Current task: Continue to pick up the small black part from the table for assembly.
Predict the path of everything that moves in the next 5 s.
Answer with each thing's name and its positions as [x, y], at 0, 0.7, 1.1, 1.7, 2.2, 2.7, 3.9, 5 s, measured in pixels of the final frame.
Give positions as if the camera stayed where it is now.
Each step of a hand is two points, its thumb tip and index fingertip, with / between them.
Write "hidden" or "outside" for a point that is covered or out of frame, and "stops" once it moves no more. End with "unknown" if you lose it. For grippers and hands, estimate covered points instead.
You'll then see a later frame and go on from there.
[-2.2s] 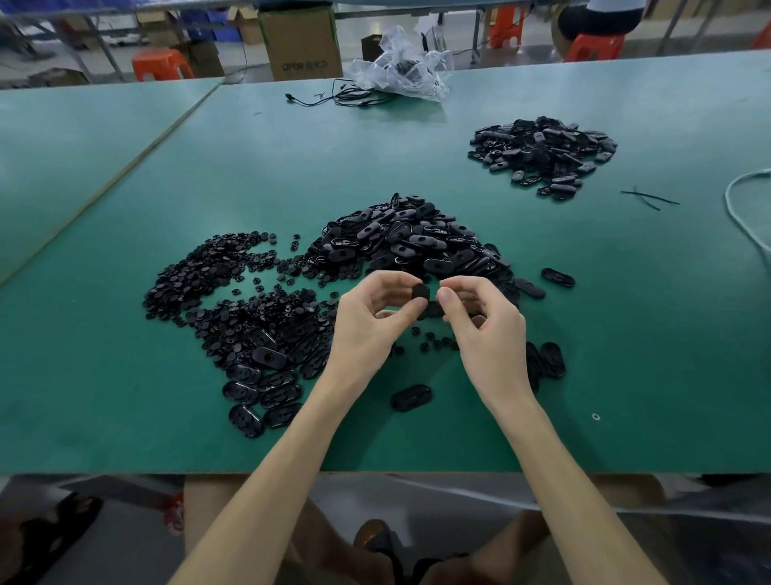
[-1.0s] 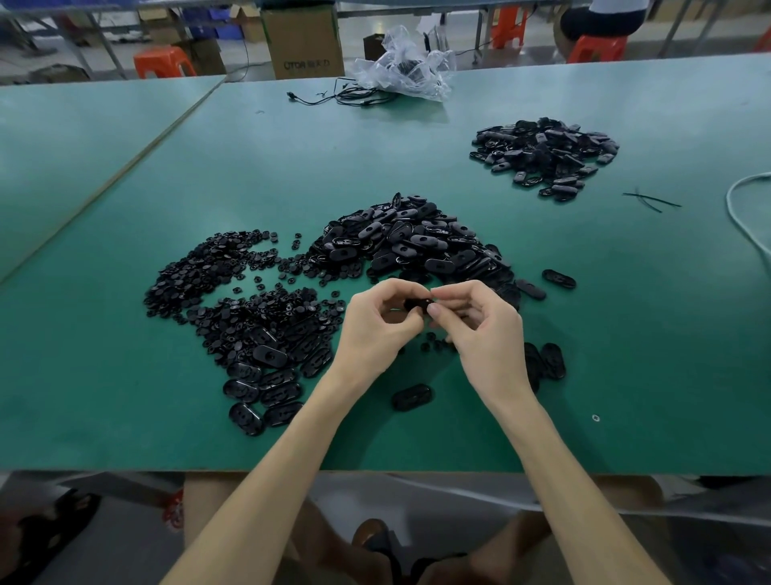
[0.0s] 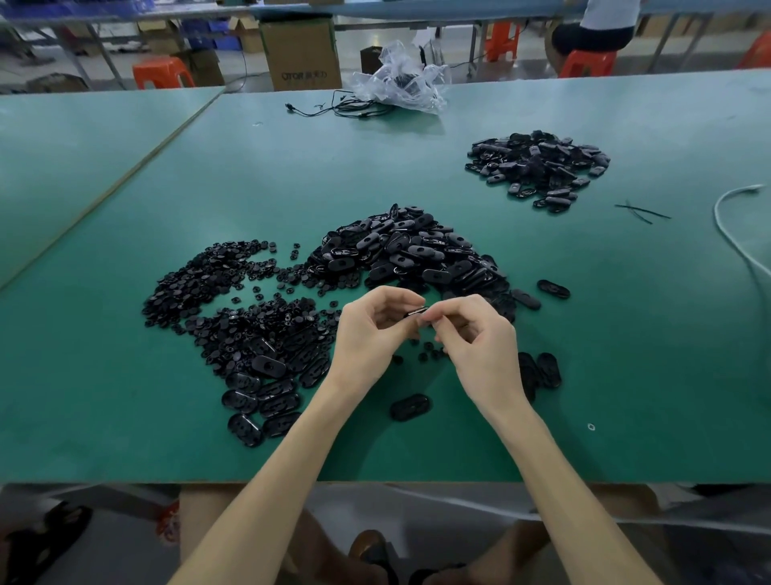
black oval plastic shell: [417, 312] [496, 300] [539, 293] stops
black oval plastic shell: hidden hidden [399, 313] [401, 300] [441, 302] [439, 304] [433, 305] [430, 312]
left hand: [422, 321]/[418, 306] [408, 318]/[412, 289] [408, 304]/[410, 303] [384, 288]/[392, 292] [405, 307]/[411, 298] [417, 318]/[413, 309] [411, 304]/[420, 296] [422, 315]/[425, 306]
right hand: [439, 318]/[424, 316] [498, 313]/[537, 281] [438, 326]/[441, 303] [417, 329]/[416, 313] [451, 305]/[447, 297] [450, 309]/[445, 297] [444, 309]/[439, 295] [434, 309]/[433, 311]

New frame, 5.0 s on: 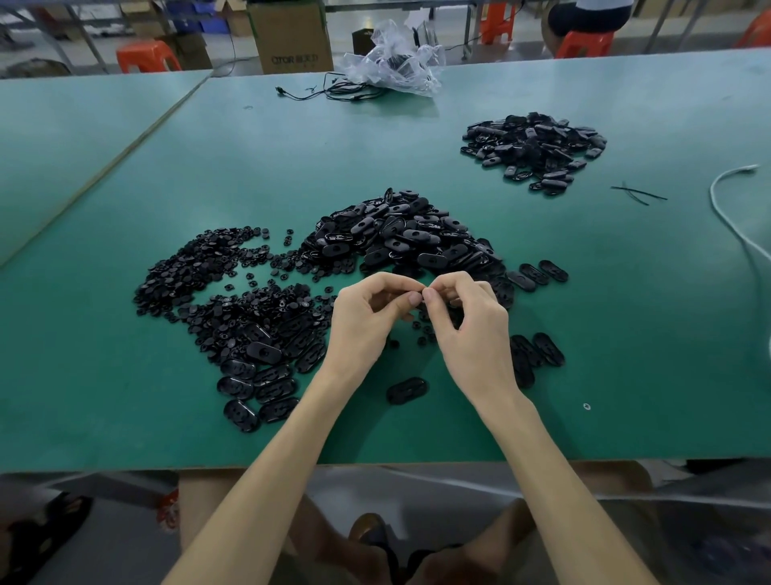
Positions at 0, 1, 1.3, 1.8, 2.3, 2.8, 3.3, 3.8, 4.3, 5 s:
left hand: [417, 298]/[420, 290] [410, 292]/[419, 291] [416, 296]/[424, 296] [417, 293]/[423, 295] [425, 297]/[423, 290] [421, 296]/[418, 287] [426, 296]/[421, 283] [404, 285]/[412, 278] [419, 297]/[422, 292] [414, 301]/[421, 298]
right hand: [429, 292]/[428, 294] [442, 285]/[440, 289] [440, 287]/[436, 292] [446, 287]/[433, 290] [442, 285]/[428, 295] [439, 280]/[424, 298] [440, 288]/[427, 287] [438, 294]/[427, 276] [433, 294]/[429, 285] [431, 295]/[428, 292]

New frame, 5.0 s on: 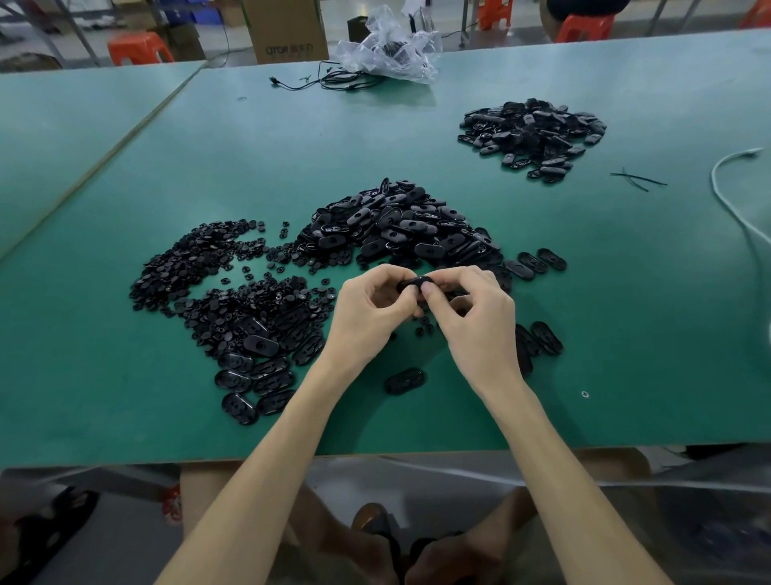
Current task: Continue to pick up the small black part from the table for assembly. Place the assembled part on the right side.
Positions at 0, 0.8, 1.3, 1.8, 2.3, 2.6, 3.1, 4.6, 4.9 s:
black oval plastic shell: [417, 283] [420, 279] [498, 244] [519, 250] [541, 257] stops
black oval plastic shell: [427, 301] [427, 301] [427, 301] [427, 298] [420, 288] [460, 291] hidden [419, 271] [422, 275]
left hand: [411, 291]/[418, 288] [412, 283]/[415, 281] [405, 288]/[416, 268] [425, 304]/[420, 295] [416, 293]/[416, 284] [382, 290]/[396, 279] [377, 286]/[370, 270] [414, 283]/[403, 278] [418, 288]/[408, 282]
right hand: [427, 284]/[425, 282] [434, 282]/[418, 261] [493, 274]/[505, 237] [490, 282]/[520, 247] [430, 275]/[422, 288] [446, 284]/[435, 275] [401, 314]/[405, 295] [444, 278]/[439, 271] [443, 278]/[439, 272]

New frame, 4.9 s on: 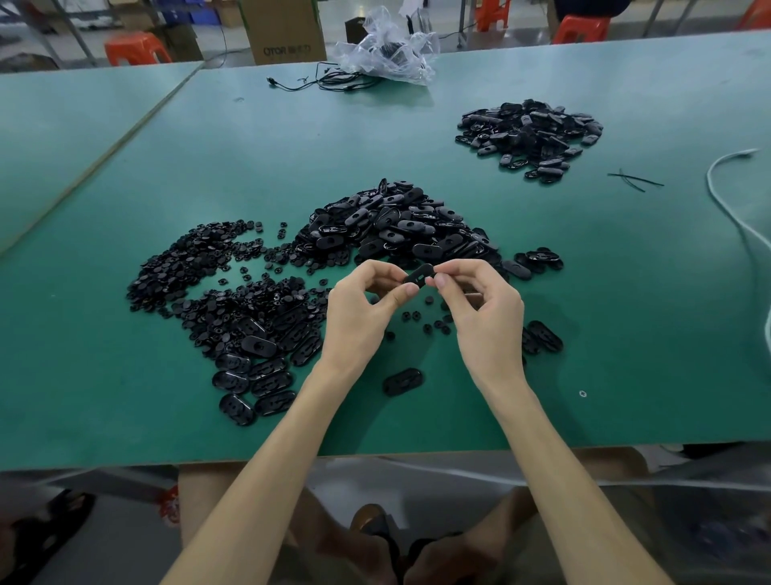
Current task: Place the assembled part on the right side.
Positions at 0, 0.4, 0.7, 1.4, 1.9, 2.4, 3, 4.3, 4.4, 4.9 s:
black oval plastic shell: [419, 275] [418, 283] [422, 281] [408, 272] [407, 276] [422, 281] [416, 283] stops
left hand: [416, 288]/[406, 282] [421, 295]/[412, 287] [423, 297]/[412, 289] [408, 284]/[407, 265] [404, 282]/[408, 272] [418, 290]/[419, 284] [409, 292]/[416, 280] [415, 292]/[414, 283] [415, 292]/[412, 282] [413, 288]/[418, 275]
right hand: [440, 278]/[437, 272] [430, 284]/[426, 277] [432, 285]/[430, 280] [426, 293]/[408, 268] [432, 283]/[415, 265] [434, 281]/[424, 270] [426, 288]/[420, 276] [433, 290]/[417, 285] stops

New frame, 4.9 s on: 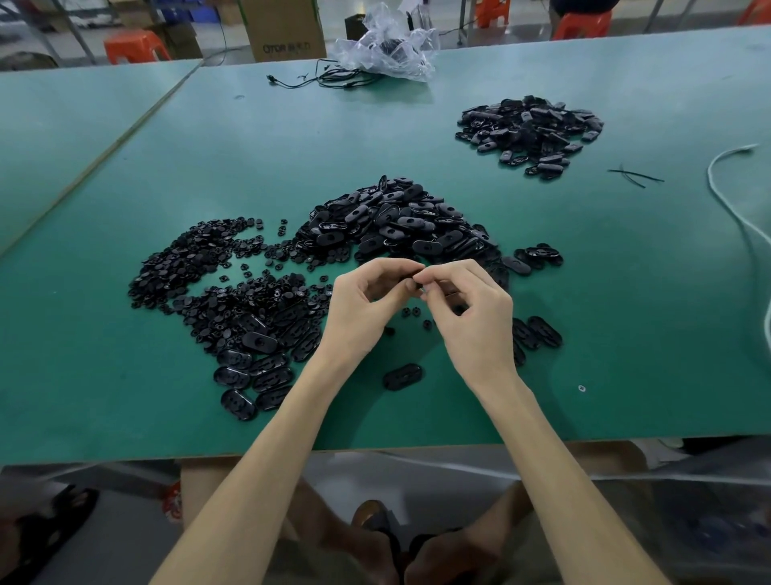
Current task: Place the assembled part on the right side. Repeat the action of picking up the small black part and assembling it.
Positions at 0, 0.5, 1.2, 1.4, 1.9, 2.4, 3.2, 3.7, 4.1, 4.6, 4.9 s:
black oval plastic shell: [416, 285] [516, 246] [567, 275] stops
black oval plastic shell: hidden [445, 274] [445, 274] [444, 281] [446, 281] [443, 284] [417, 277] stops
left hand: [413, 283]/[417, 271] [390, 286]/[403, 262] [389, 286]/[398, 275] [379, 287]/[386, 275] [429, 299]/[415, 298] [407, 288]/[400, 296] [408, 283]/[397, 270] [406, 279]/[400, 279] [409, 282]/[403, 280] [408, 282]/[403, 280] [398, 282]/[402, 270]
right hand: [431, 284]/[418, 280] [499, 272]/[524, 237] [453, 281]/[453, 251] [444, 292]/[437, 268] [451, 287]/[453, 266] [461, 299]/[441, 268] [432, 287]/[424, 266] [423, 290]/[417, 273] [419, 291]/[417, 281] [418, 286]/[418, 287] [430, 284]/[427, 286]

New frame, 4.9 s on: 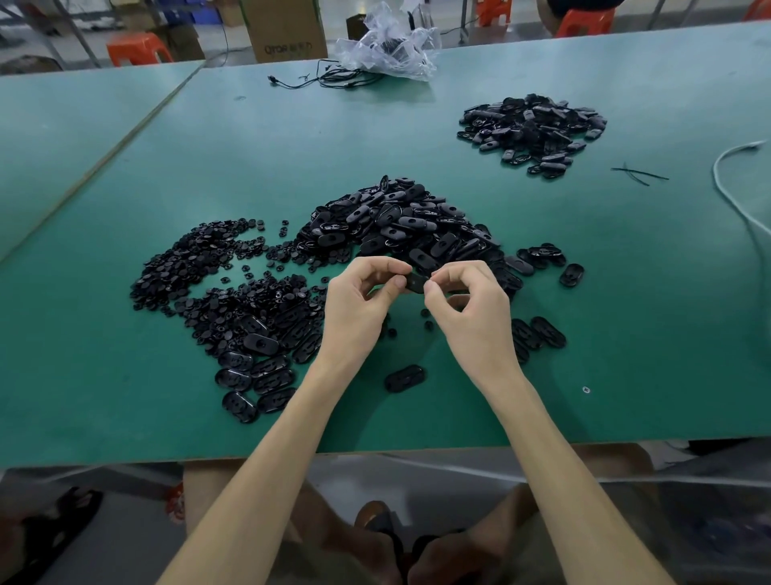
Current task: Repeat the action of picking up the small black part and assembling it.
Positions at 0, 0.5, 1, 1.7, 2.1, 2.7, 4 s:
black oval plastic shell: [417, 283] [415, 278] [419, 277] [425, 278] [421, 279] [417, 282] [517, 268]
left hand: [400, 283]/[403, 271] [408, 282]/[400, 267] [411, 281]/[406, 269] [420, 288]/[418, 276] [420, 289]/[413, 280] [413, 289]/[411, 279] [428, 306]/[431, 286]
right hand: [432, 285]/[429, 287] [427, 287]/[425, 290] [431, 281]/[429, 284] [428, 285]/[431, 269] [431, 285]/[424, 267] [429, 287]/[419, 270] [500, 276]/[539, 243]

